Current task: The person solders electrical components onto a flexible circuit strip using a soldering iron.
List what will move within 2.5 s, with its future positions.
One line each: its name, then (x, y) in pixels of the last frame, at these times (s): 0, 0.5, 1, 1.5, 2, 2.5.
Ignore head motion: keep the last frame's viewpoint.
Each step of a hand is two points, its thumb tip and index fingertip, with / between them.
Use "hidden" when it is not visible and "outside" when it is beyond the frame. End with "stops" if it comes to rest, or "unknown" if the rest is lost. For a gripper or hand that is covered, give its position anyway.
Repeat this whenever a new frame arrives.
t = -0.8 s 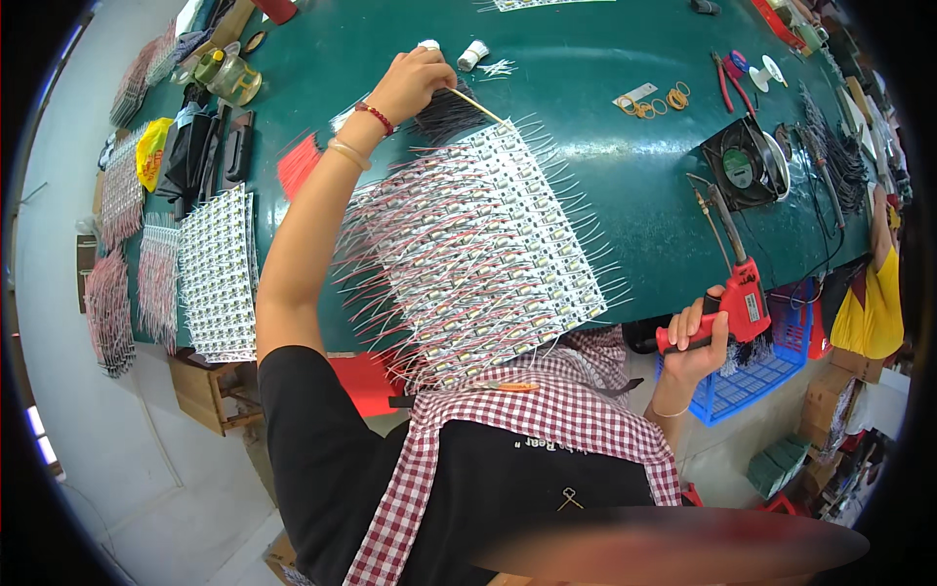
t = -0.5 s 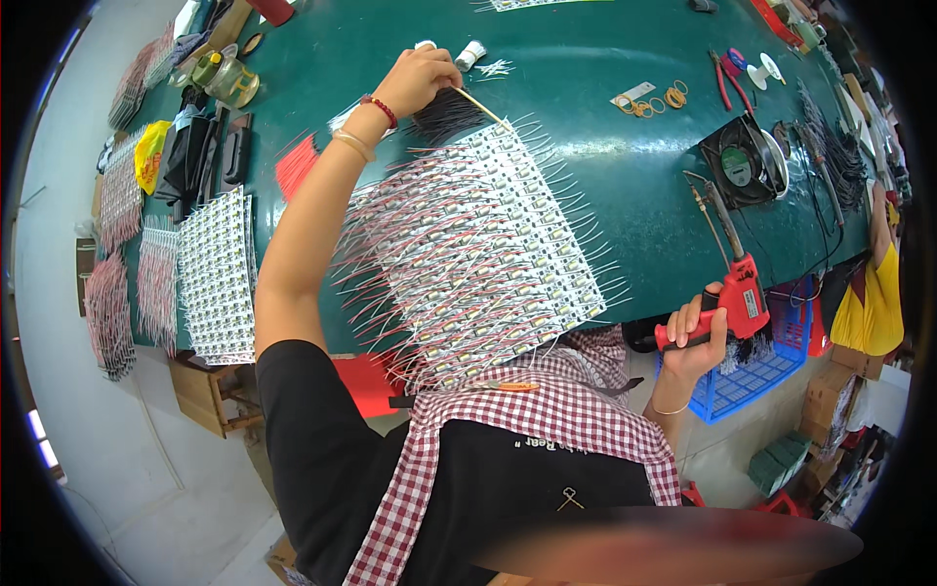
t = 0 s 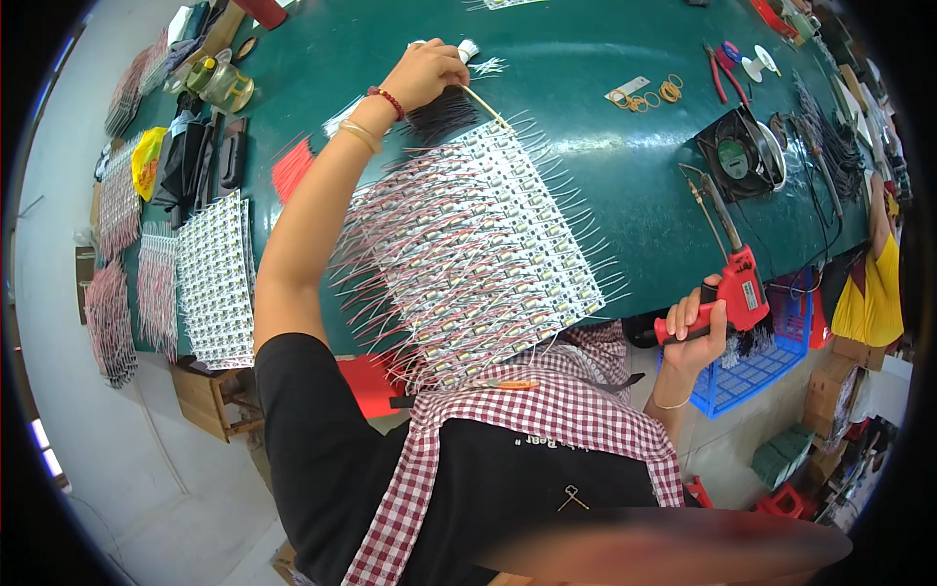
thin wooden stick: (488, 107) (499, 121) (507, 131) (519, 154) (490, 180) (521, 152)
left hand: (457, 80)/(459, 82) (472, 91)/(476, 95) (479, 99)/(483, 104) (496, 118)/(499, 124) (469, 140)/(476, 144) (481, 116)/(490, 117)

